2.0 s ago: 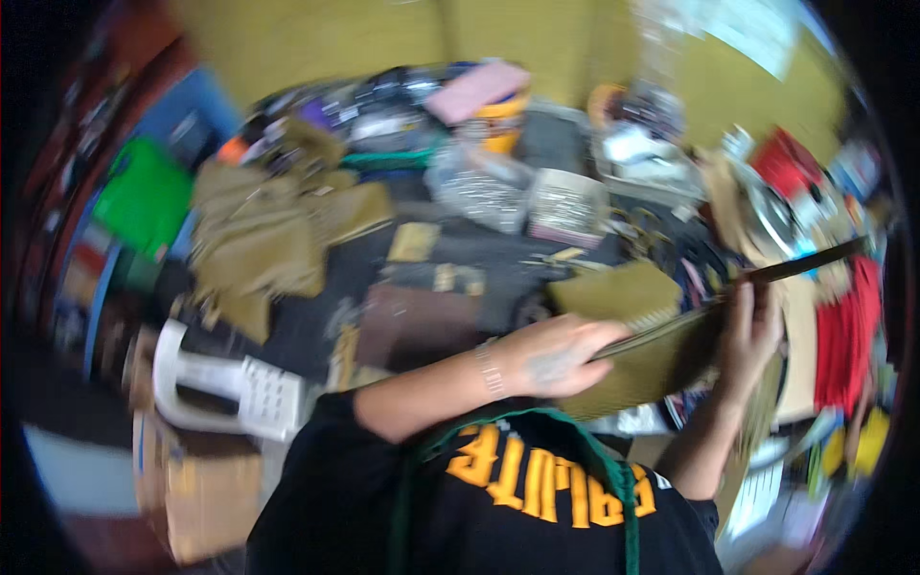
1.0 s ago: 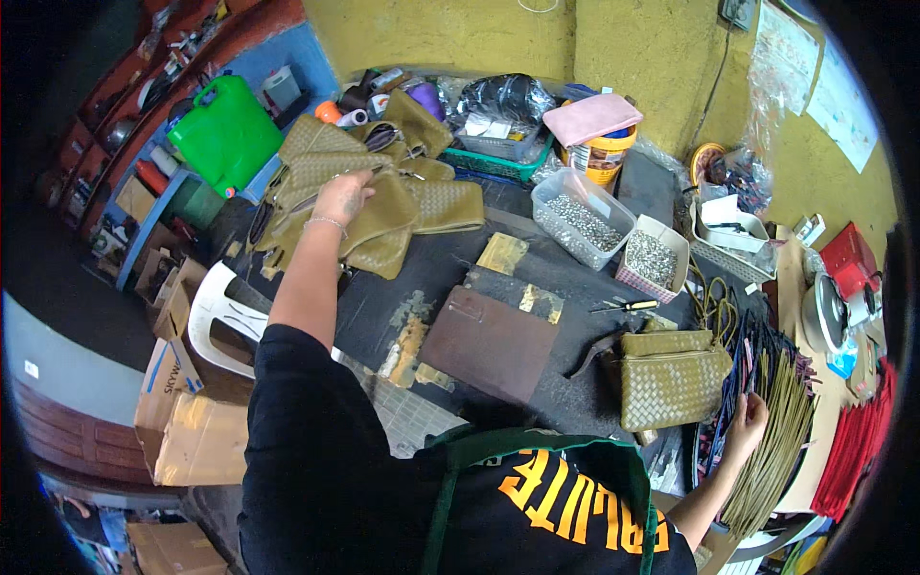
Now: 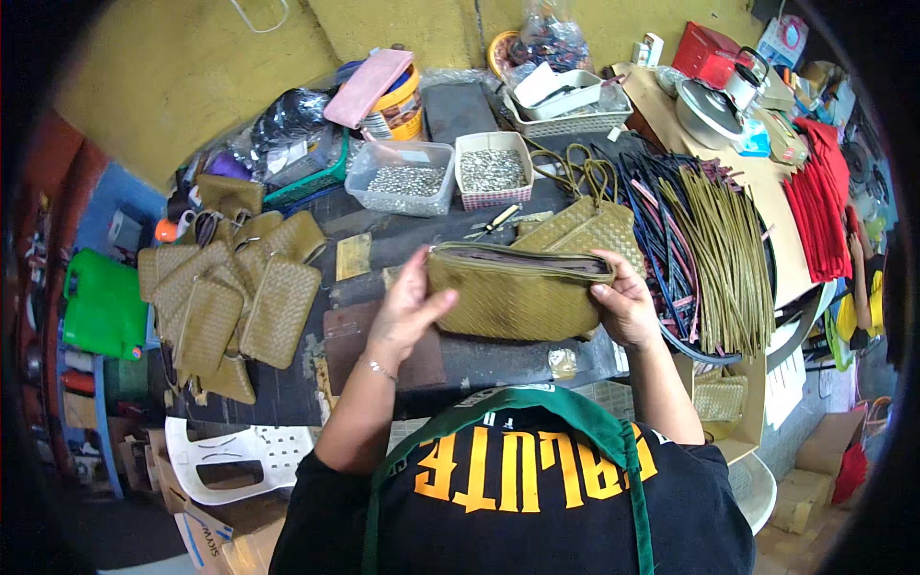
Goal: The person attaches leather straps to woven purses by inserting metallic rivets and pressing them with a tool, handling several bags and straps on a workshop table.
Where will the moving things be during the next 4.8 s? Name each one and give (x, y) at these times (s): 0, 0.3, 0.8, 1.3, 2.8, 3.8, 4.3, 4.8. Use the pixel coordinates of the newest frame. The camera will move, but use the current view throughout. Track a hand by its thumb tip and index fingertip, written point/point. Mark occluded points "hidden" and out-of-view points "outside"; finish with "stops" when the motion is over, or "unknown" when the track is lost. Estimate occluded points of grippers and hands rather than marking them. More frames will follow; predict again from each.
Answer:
olive woven zippered purse: (517, 293) (533, 288) (694, 311) (599, 317) (533, 378) (542, 405) hidden hidden
olive leather strap: hidden hidden hidden hidden (724, 273) (652, 255) (677, 272) (649, 288)
left hand: (452, 286)/(428, 245) (500, 297)/(490, 262) (523, 342)/(523, 311) (537, 370)/(511, 337) (528, 343)/(541, 356) (566, 352)/(577, 346) (558, 373)/(551, 379) (526, 376)/(525, 386)
right hand: (596, 290)/(592, 252) (595, 292)/(624, 229) (533, 326)/(556, 317) (664, 225)/(668, 236) (712, 280)/(722, 277) (663, 248)/(658, 240) (720, 228)/(718, 222) (716, 229)/(716, 228)

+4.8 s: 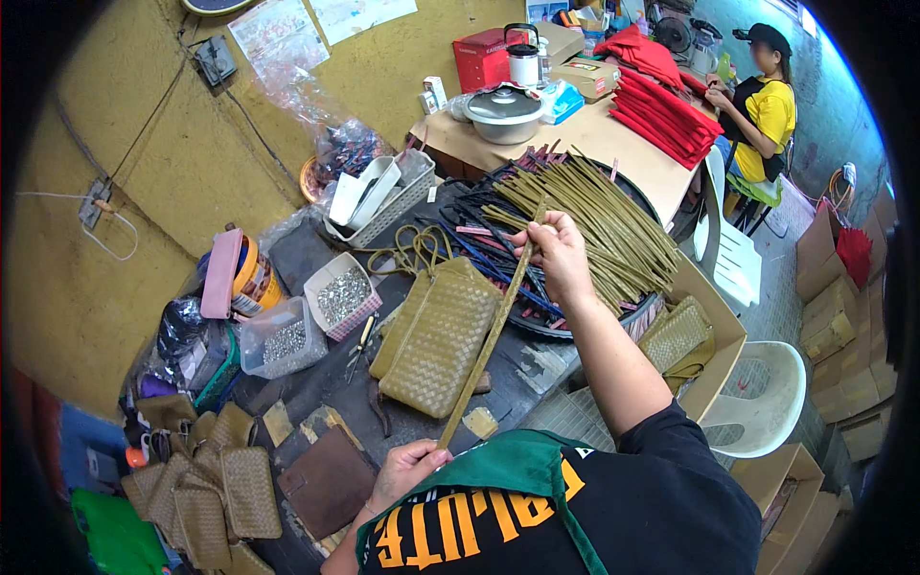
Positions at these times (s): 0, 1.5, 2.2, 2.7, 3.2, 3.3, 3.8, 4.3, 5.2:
olive leather strap: (499, 319) (483, 364) (470, 326) (483, 322) (495, 333) (510, 330) (510, 318) stops
left hand: (444, 454)/(451, 462) (386, 480)/(405, 478) (454, 385)/(466, 387) (469, 398)/(476, 387) (473, 408)/(481, 408) (469, 428)/(476, 428) (442, 449)/(451, 450) (428, 445)/(432, 443) (437, 449)/(438, 447)
right hand: (533, 220)/(535, 218) (528, 263)/(521, 261) (486, 346)/(501, 300) (472, 330)/(460, 327) (497, 300)/(481, 302) (528, 259)/(509, 263) (549, 222)/(519, 240) (540, 244)/(531, 222) (539, 253)/(529, 230)

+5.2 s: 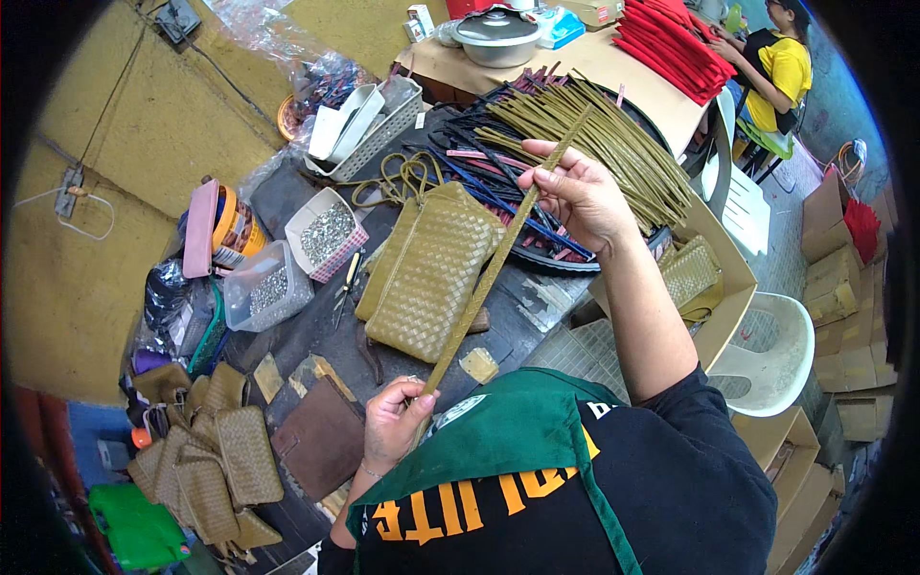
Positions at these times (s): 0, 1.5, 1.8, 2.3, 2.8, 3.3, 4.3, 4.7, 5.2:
olive leather strap: (503, 250) (492, 255) (458, 266) (463, 268) (449, 274) (473, 234) hidden hidden (412, 261)
left hand: (431, 398)/(433, 395) (439, 381)/(448, 387) (449, 370)/(458, 370) (451, 382)/(439, 350) (453, 384)/(437, 349) (454, 372)/(454, 369) (432, 380)/(448, 379) (449, 363)/(453, 367) (432, 337)/(434, 337)
right hand: (540, 172)/(527, 147) (516, 184)/(509, 189) (448, 328)/(441, 332) (453, 336)/(440, 317) (444, 345)/(433, 329) (449, 348)/(439, 324) (352, 250)/(356, 244) (333, 200)/(340, 200) (476, 296)/(468, 291)

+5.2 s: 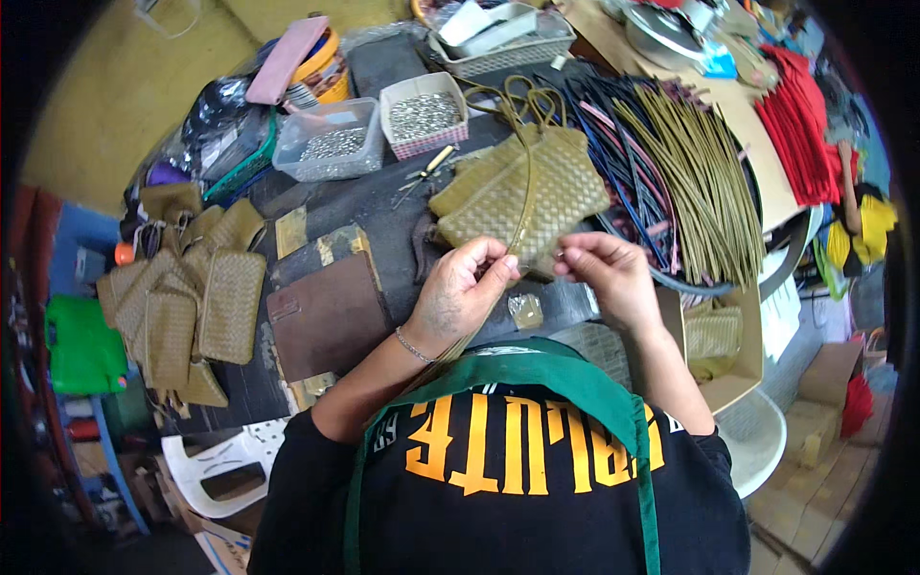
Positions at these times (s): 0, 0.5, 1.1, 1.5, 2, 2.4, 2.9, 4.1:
olive leather strap: (529, 180) (541, 187) (546, 187) (549, 186) (623, 268) (711, 265) (695, 340) (700, 293)
small metal rivet: (558, 257) (529, 275) (531, 284) (533, 291) hidden hidden hidden hidden
left hand: (512, 263)/(511, 264) (522, 287)/(514, 278) (518, 292)/(512, 278) (536, 309)/(524, 303) (558, 378)/(554, 368) (529, 327)/(526, 319) (513, 329)/(516, 317) (532, 332)/(526, 309)
right hand: (572, 246)/(563, 237) (538, 274)/(533, 268) (527, 281)/(530, 268) (544, 298)/(542, 259) (594, 161)/(595, 146) (578, 232)/(580, 223) (549, 311)/(565, 294) (538, 318)/(560, 284)

